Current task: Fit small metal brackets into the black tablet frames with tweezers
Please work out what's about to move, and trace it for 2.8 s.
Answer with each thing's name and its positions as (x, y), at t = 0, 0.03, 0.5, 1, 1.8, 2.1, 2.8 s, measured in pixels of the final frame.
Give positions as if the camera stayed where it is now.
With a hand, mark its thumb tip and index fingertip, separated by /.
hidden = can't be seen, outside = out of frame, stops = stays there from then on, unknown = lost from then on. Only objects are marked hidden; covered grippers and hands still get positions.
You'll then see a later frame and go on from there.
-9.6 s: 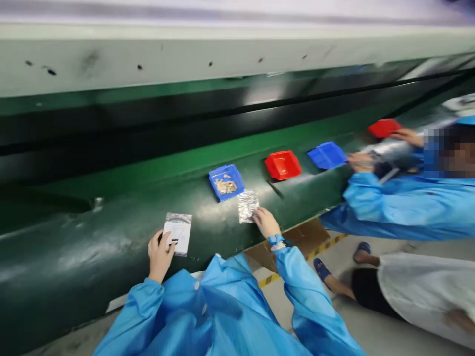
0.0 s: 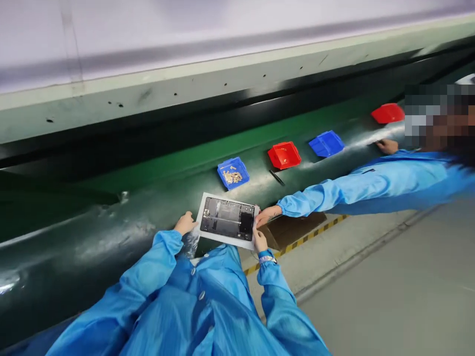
clear plastic zip bag: (190, 243) (194, 245) (167, 254) (68, 347) hidden hidden (157, 254)
black tablet frame on white sheet: (227, 220) (227, 220) (193, 226) (69, 270) outside hidden hidden
left hand: (197, 225)/(192, 216) (199, 224)/(193, 217) (166, 232)/(167, 232) (57, 313)/(66, 305) unknown
right hand: (252, 230)/(252, 235) (251, 230)/(251, 235) (220, 232)/(225, 235) (127, 238)/(139, 234) outside (72, 278)/(39, 289) (162, 263)/(167, 233)

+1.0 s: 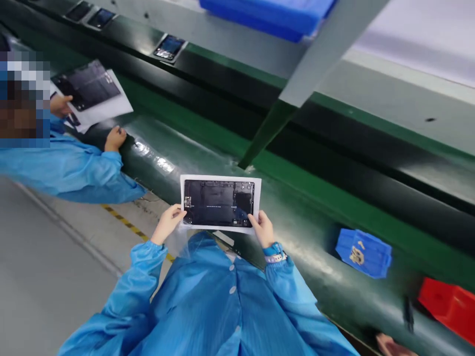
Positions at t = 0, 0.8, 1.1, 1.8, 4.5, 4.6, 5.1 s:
clear plastic zip bag: (177, 238) hidden hidden (298, 274) hidden outside outside
black tablet frame on white sheet: (220, 203) (176, 169) hidden hidden hidden hidden hidden
blue tray of small metal brackets: (363, 253) (363, 253) (363, 253) (363, 253) outside outside outside
right hand: (249, 216)/(251, 218) (172, 152)/(168, 148) (218, 210)/(207, 199) (295, 286)/(321, 270) outside outside outside

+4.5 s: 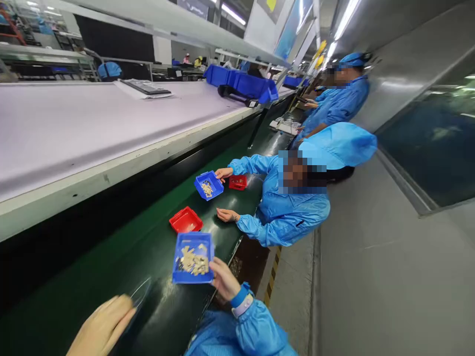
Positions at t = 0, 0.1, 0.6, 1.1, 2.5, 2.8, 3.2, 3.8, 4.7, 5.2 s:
clear plastic zip bag: hidden (162, 281) (186, 259) (205, 243) (198, 276) (204, 269) (211, 285) (221, 253) (223, 247) (219, 251)
blue tray of small metal brackets: (193, 258) (207, 251) (245, 246) (238, 251) (244, 213) stops
right hand: (210, 263)/(207, 258) (222, 258)/(219, 252) (257, 258)/(251, 251) (245, 262)/(243, 257) (206, 287)/(201, 285) (216, 275)/(208, 268) (223, 280)/(225, 281) (231, 257)/(225, 253) (235, 249)/(231, 248) unknown

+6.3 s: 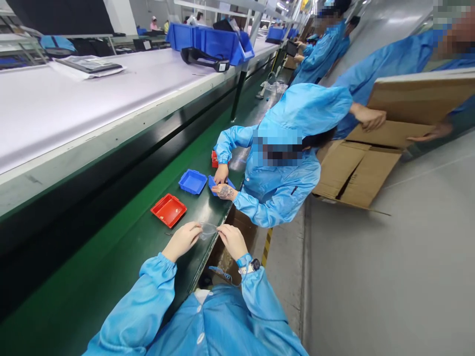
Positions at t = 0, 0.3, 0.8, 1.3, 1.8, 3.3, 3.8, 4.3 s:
clear plastic zip bag: (208, 232) (207, 235) (206, 225) (204, 219) (204, 218) (198, 226) (199, 219) (200, 215)
left hand: (199, 234)/(203, 233) (199, 237)/(201, 236) (199, 222)/(201, 222) (199, 213)/(201, 214) (200, 211)/(201, 212) (198, 207)/(198, 209) (196, 209)/(198, 205) (197, 206)/(199, 205)
right hand: (219, 233)/(217, 231) (218, 235)/(216, 234) (216, 222)/(214, 221) (215, 214)/(212, 215) (214, 212)/(213, 212) (214, 207)/(213, 208) (211, 212)/(211, 211) unknown

